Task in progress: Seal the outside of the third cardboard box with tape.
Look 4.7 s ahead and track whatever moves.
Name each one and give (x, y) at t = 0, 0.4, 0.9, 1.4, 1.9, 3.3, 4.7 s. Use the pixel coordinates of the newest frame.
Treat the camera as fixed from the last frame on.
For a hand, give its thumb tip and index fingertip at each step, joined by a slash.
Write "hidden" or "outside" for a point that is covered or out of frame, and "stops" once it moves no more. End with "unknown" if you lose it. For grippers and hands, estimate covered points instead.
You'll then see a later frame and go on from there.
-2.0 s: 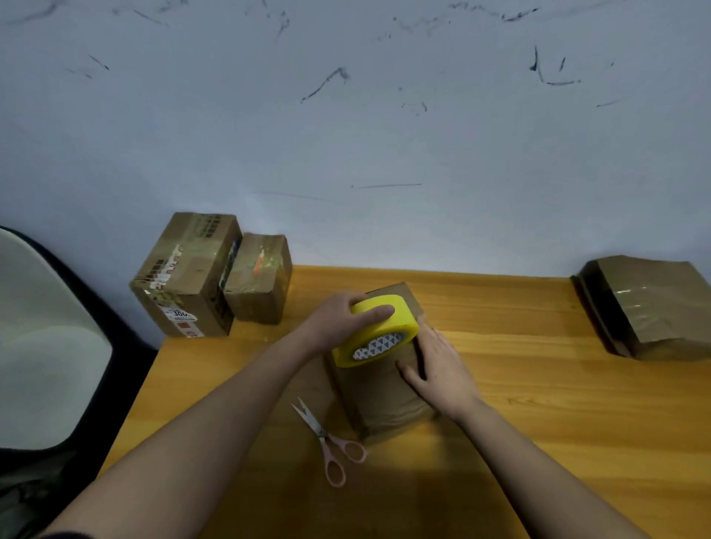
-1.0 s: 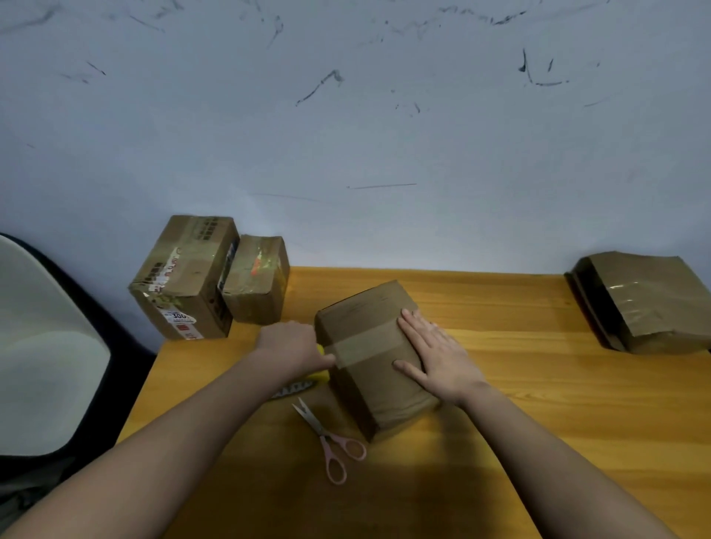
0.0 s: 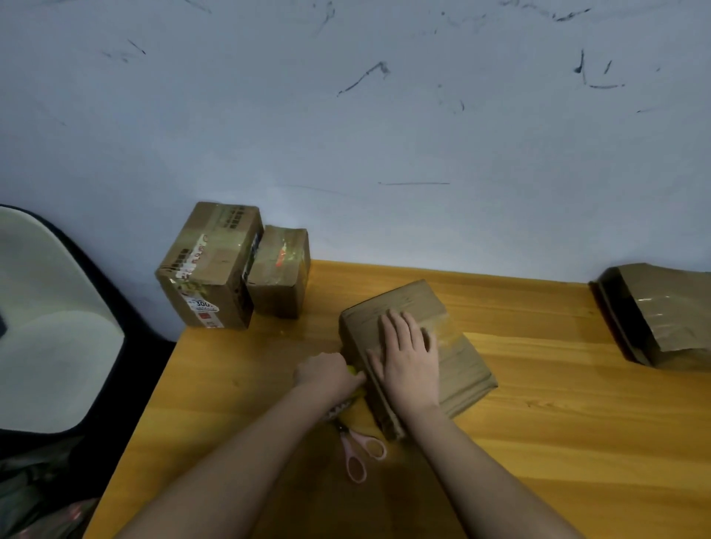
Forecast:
cardboard box with white shipping label: (411, 358) (414, 360) (425, 355) (431, 382) (432, 383) (426, 369) (426, 370)
yellow roll of packing tape: (337, 398) (332, 389) (355, 363) (437, 332) (432, 344) (341, 391) (343, 394)
left hand: (366, 370)/(338, 384) (361, 368)/(336, 363) (376, 366)/(362, 332) (477, 321)/(454, 287) (470, 332)/(477, 300) (373, 382)/(386, 327) (364, 376)/(381, 344)
right hand: (368, 348)/(387, 326) (359, 353)/(398, 310) (387, 327)/(414, 296) (460, 330)/(441, 328) (464, 328)/(448, 334) (387, 326)/(406, 294) (374, 338)/(403, 295)

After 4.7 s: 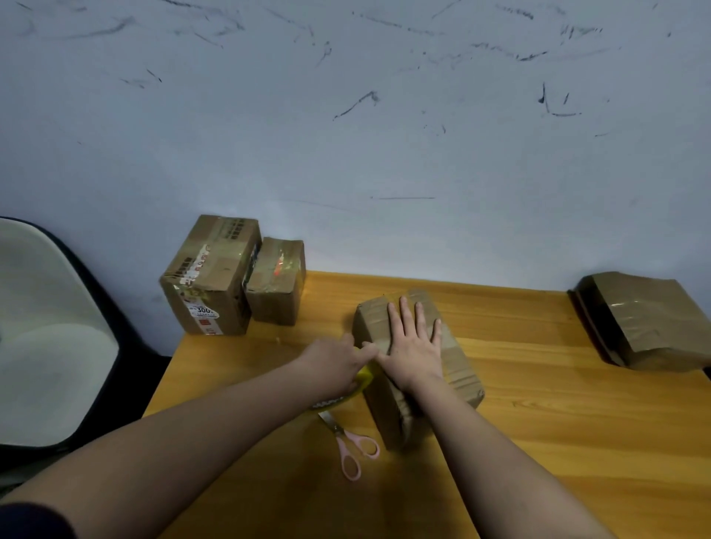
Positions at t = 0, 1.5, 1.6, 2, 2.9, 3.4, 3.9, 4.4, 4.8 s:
cardboard box with white shipping label: (416, 367) (405, 371) (412, 371) (430, 382) (423, 374) (418, 373) (410, 372) (412, 372) (415, 368)
yellow roll of packing tape: (339, 389) (356, 359) (377, 354) (442, 340) (370, 351) (358, 370) (319, 381) (323, 398) (334, 400)
left hand: (359, 372)/(374, 342) (389, 347)/(397, 314) (411, 342)/(417, 307) (442, 345)/(458, 300) (401, 351)/(417, 321) (389, 361)/(405, 324) (343, 378)/(365, 328) (349, 394)/(364, 341) (355, 394)/(363, 346)
right hand: (367, 337)/(394, 298) (416, 326)/(439, 329) (429, 327)/(444, 330) (465, 367)/(463, 331) (435, 371)/(465, 333) (431, 372)/(459, 335) (428, 373)/(454, 336) (428, 375)/(443, 337) (381, 373)/(393, 337)

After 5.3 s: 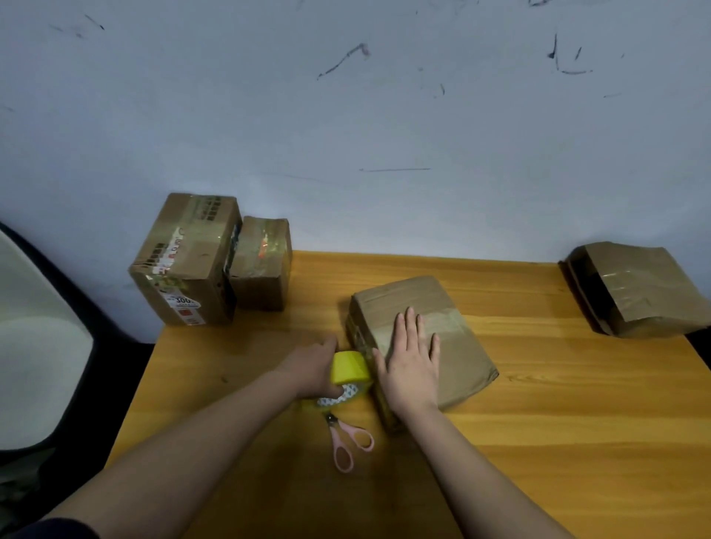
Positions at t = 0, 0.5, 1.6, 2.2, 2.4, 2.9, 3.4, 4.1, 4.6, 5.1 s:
cardboard box with white shipping label: (418, 350) (402, 350) (436, 357) (425, 346) (421, 346) (430, 347) (428, 344) (426, 345) (424, 339) (431, 325)
yellow roll of packing tape: (339, 381) (365, 330) (437, 323) (361, 344) (358, 349) (358, 347) (356, 355) (342, 377) (347, 375) (391, 399)
left hand: (344, 391)/(337, 344) (396, 329)/(385, 284) (475, 309)/(475, 264) (410, 339)/(416, 298) (409, 343)/(408, 304) (402, 337)/(389, 294) (388, 349)/(382, 300) (368, 378)/(362, 338) (376, 379)/(363, 344) (405, 388)/(389, 389)
right hand: (373, 344)/(401, 314) (412, 311)/(426, 294) (466, 310)/(454, 310) (464, 306)/(460, 307) (467, 309)/(468, 301) (408, 368)/(426, 304) (383, 370)/(400, 309) (392, 375)/(395, 313) (374, 362)/(394, 321) (410, 344)/(421, 309)

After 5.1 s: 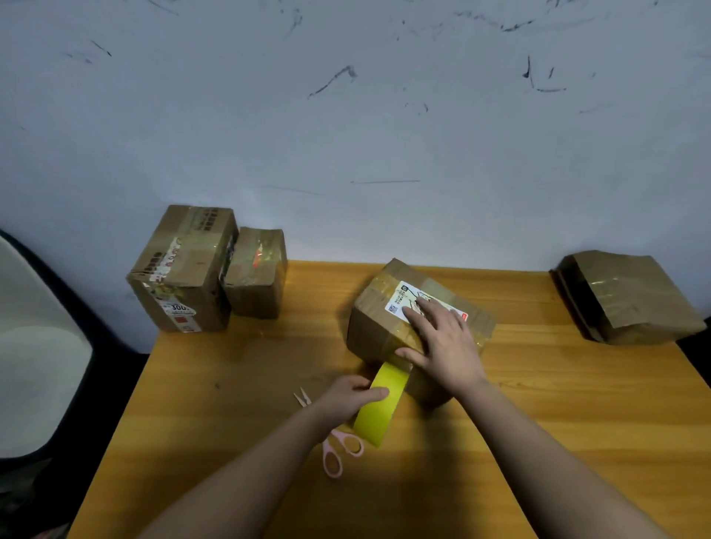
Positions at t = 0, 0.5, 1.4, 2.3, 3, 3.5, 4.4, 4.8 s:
yellow roll of packing tape: (380, 403) (379, 418) (393, 393) (393, 393) (386, 399) (389, 401) (385, 402) (331, 402)
pink-handled scissors: (328, 433) (328, 433) (319, 430) (295, 424) (450, 404) (462, 399) (450, 395) (409, 421)
left hand: (391, 391)/(378, 393) (392, 390)/(387, 396) (321, 396)/(326, 391) (298, 405)/(308, 410) (383, 364)/(381, 359) (400, 393)/(377, 384) (393, 404)/(377, 399) (329, 429)/(315, 407)
right hand: (396, 348)/(408, 315) (401, 343)/(408, 313) (335, 402)/(333, 397) (291, 464)/(307, 434) (452, 429)/(469, 431) (466, 416)/(478, 415) (455, 413)/(474, 416) (417, 450)/(430, 451)

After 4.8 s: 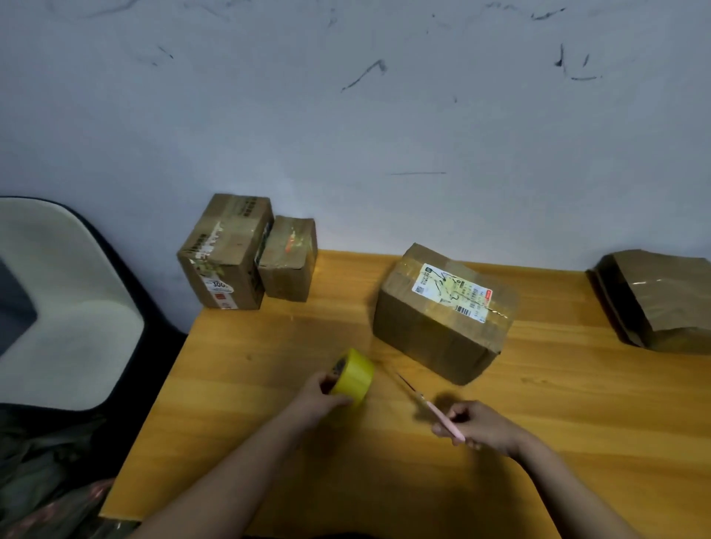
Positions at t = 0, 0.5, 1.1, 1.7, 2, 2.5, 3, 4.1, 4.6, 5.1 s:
cardboard box with white shipping label: (444, 313) (444, 313) (444, 313) (443, 306) (444, 306) (434, 329) (434, 330) (431, 332) (428, 331) (421, 336)
yellow roll of packing tape: (350, 378) (289, 392) (283, 400) stops
pink-handled scissors: (424, 401) (364, 408) (347, 409) stops
left hand: (347, 401)/(336, 382) (303, 413)/(302, 387) (298, 433)/(296, 397) (429, 331)/(430, 294) (425, 340)/(431, 289) (422, 346)/(424, 314) (422, 310)/(425, 275) (420, 315)/(383, 273) (409, 304)/(388, 303) (439, 324)/(419, 302)
right hand: (430, 428)/(444, 432) (368, 424)/(387, 405) (356, 418)/(373, 406) (435, 323)/(449, 298) (434, 344)/(447, 297) (430, 363)/(432, 313) (400, 357)/(418, 294) (447, 321)/(472, 291) (468, 319)/(472, 327) (426, 278)/(429, 286)

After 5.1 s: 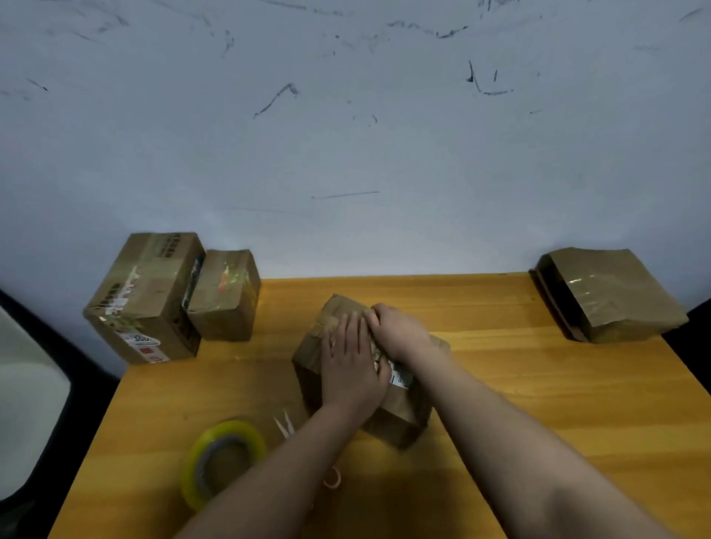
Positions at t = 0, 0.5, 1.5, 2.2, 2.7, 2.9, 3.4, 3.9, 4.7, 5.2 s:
cardboard box with white shipping label: (371, 368) (366, 368) (370, 370) (337, 332) (325, 297) (319, 305) (290, 303) (272, 290) (269, 285) (259, 288)
left hand: (383, 358)/(363, 333) (383, 363)/(364, 327) (346, 329)/(335, 347) (293, 310)/(302, 331) (300, 317)/(241, 306) (275, 315)/(259, 314) (269, 324)/(250, 324) (250, 312)/(235, 316) (253, 305)/(233, 302) (237, 288)/(232, 273)
right hand: (368, 308)/(373, 313) (363, 304)/(377, 317) (416, 351)/(423, 358) (388, 286)/(406, 298) (313, 315)/(360, 304) (322, 314)/(360, 313) (300, 315)/(331, 308) (280, 308)/(314, 289) (267, 292)/(309, 279) (305, 281)/(313, 276)

